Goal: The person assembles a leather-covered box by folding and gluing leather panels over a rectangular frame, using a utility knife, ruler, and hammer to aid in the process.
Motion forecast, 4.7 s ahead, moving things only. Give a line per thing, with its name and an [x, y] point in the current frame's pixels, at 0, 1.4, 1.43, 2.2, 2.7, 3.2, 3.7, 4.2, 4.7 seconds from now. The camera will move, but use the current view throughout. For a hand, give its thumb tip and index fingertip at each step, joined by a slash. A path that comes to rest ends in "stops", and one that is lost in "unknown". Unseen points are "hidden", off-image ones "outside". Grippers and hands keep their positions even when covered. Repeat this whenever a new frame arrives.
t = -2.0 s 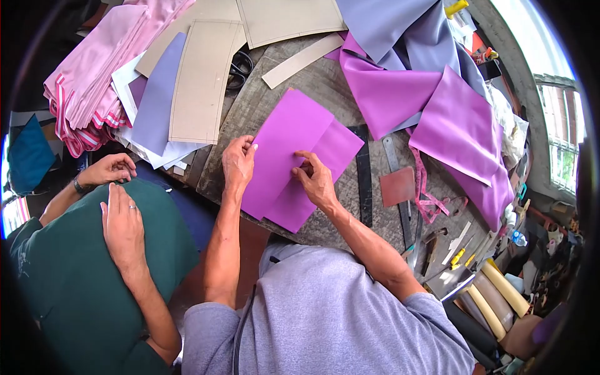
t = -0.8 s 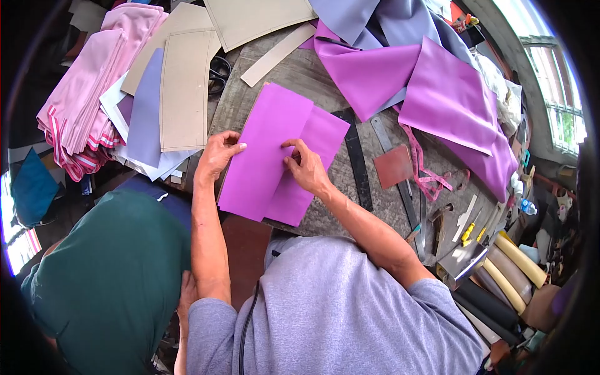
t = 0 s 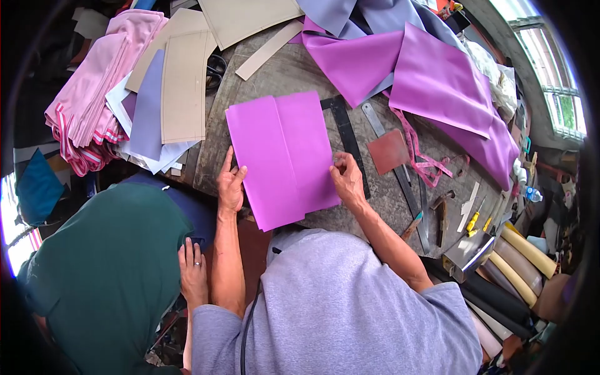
purple leather panel with cardboard backing: [264, 163] [284, 148] [290, 148] [268, 158] [362, 169] [360, 231] [355, 236] [347, 229] [344, 228]
flat purple leather rectangle: [302, 153] [319, 136] [319, 136] [319, 136] [290, 154] [278, 136] [267, 164] stops
long narrow tan strip: hidden [240, 148] [241, 148] [225, 171] [217, 156] stops
left hand: [247, 166]/[236, 146] [254, 166]/[243, 153] [256, 167]/[244, 154] [227, 171]/[218, 165] [316, 197]/[313, 173] [299, 182]/[301, 167] [316, 218]/[329, 202] [320, 202]/[326, 197] [323, 201]/[327, 197]
right hand: [330, 168]/[335, 156] [308, 159]/[305, 146] [313, 156]/[310, 144] [286, 164]/[287, 153] [383, 212]/[386, 199] [363, 256]/[358, 244] [343, 227]/[344, 211] [344, 209]/[341, 205] [338, 204]/[335, 197]

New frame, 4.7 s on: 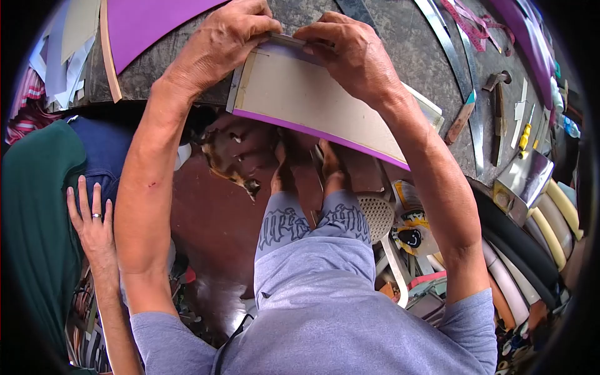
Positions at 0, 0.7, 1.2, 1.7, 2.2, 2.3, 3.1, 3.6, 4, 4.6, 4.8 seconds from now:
purple leather panel with cardboard backing: [333, 101] [331, 103] [332, 102] [330, 95] [330, 91] [331, 92] [349, 105] [352, 106] [355, 106] [353, 100] [351, 98]
left hand: [267, 39]/[276, 32] [260, 49]/[282, 33] [250, 47]/[271, 12] [248, 48]/[243, 35] [247, 48]/[242, 34] [247, 48]/[243, 34] [325, 56]/[342, 46] [324, 61]/[343, 52] [323, 77]/[342, 56] [314, 86]/[305, 45] [312, 84]/[298, 46]
right hand: [306, 47]/[298, 34] [317, 56]/[292, 41] [303, 50]/[276, 32] [298, 60]/[269, 34] [296, 63]/[267, 30] [296, 64]/[266, 31] [373, 74]/[369, 65] [374, 79]/[365, 67] [375, 98]/[369, 69] [368, 107]/[362, 62] [355, 102]/[347, 58]

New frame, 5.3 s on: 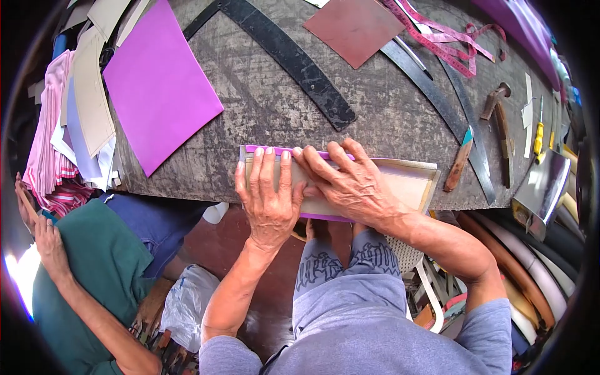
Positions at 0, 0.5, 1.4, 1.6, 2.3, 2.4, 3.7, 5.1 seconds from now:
purple leather panel with cardboard backing: [336, 184] [344, 188] [358, 193] [360, 192] [363, 191] [365, 190] [373, 194] [366, 194]
left hand: [302, 183]/[285, 153] [285, 178]/[257, 148] [376, 161]/[392, 154] [375, 163]/[393, 156] [388, 166]/[407, 154] [399, 168]/[417, 156] [413, 167]/[428, 162] [402, 183]/[428, 161]
right hand: [315, 189]/[304, 153] [383, 193]/[382, 159] [412, 167]/[409, 158] [413, 167]/[406, 158] [432, 170]/[430, 158] [433, 170]/[432, 161] [440, 170]/[434, 163] [439, 189]/[438, 169]

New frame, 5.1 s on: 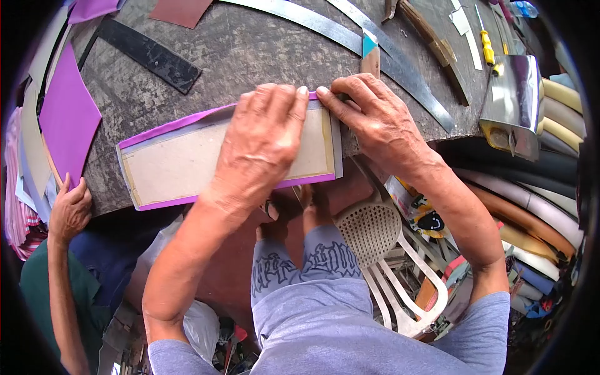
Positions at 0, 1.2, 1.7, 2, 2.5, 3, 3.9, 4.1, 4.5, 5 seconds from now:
purple leather panel with cardboard backing: [230, 152] [217, 151] [215, 149] [214, 148] [208, 147] [194, 153] [223, 148] [230, 146] [225, 146] [208, 152]
left hand: [284, 126]/[301, 81] [233, 143]/[240, 100] [210, 148]/[207, 112] [209, 152]/[209, 113] [205, 148]/[179, 119] [175, 157]/[148, 128] [156, 163]/[141, 136] [158, 164]/[140, 134] [245, 141]/[216, 105] [170, 161]/[141, 137]
right hand: [346, 119]/[327, 90] [292, 145]/[273, 98] [250, 155]/[231, 106] [251, 157]/[231, 110] [244, 156]/[221, 108] [209, 166]/[182, 119] [315, 135]/[296, 83] [331, 129]/[314, 81] [316, 127]/[300, 77] [273, 145]/[270, 91]

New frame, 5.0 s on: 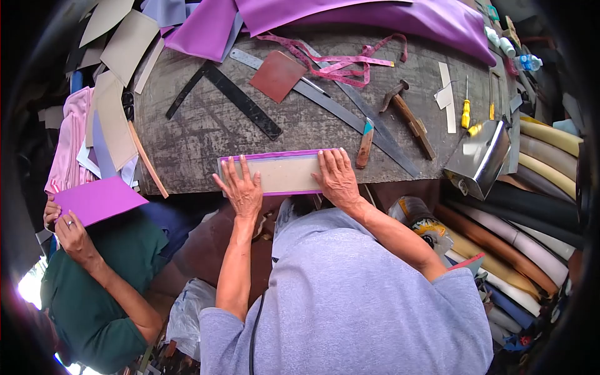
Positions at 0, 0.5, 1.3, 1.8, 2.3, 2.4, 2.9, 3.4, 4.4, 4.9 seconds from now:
purple leather panel with cardboard backing: [283, 172] [278, 174] [283, 174] [284, 178] [289, 176] [293, 173] [309, 163] [306, 161] [306, 168] [306, 169]
wooden-handled knife with teal tape: [365, 143] [365, 143] [365, 143] [365, 143] [365, 143] [368, 131] [377, 132] stops
left hand: [259, 172]/[243, 156] [255, 174]/[244, 155] [294, 172]/[291, 149] [290, 165]/[288, 158] [271, 181]/[270, 174] [276, 180]/[278, 174] [293, 178]/[293, 170] [301, 119]/[308, 108] [318, 117]/[323, 113] [319, 119]/[323, 116]
right hand: [314, 175]/[316, 151] [307, 173]/[305, 152] [352, 179]/[357, 167] [334, 159]/[333, 152] [350, 147]/[352, 129] [361, 155]/[361, 138] [330, 128]/[326, 112] [322, 122]/[316, 114] [337, 127]/[333, 114] [338, 129]/[333, 121]

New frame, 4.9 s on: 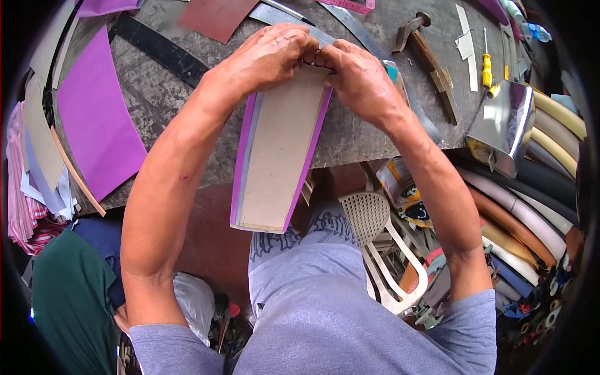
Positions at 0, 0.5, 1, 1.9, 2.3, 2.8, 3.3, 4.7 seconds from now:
purple leather panel with cardboard backing: [280, 148] [279, 143] [284, 141] [290, 137] [270, 137] [248, 144] stops
wooden-handled knife with teal tape: [396, 81] [396, 81] [396, 81] [396, 81] [428, 93] [441, 86] stops
left hand: [296, 60]/[303, 55] [263, 58]/[281, 42] [270, 62]/[289, 47] [315, 104]/[322, 66] [316, 129]/[316, 85] [305, 151]/[311, 111] [297, 141]/[305, 100] [290, 135]/[286, 90]
right hand: [331, 75]/[321, 63] [321, 71]/[303, 48] [327, 86]/[325, 45] [355, 104]/[355, 72] [430, 107]/[435, 89] [357, 85]/[352, 61] [329, 91]/[296, 68] [329, 82]/[303, 61]

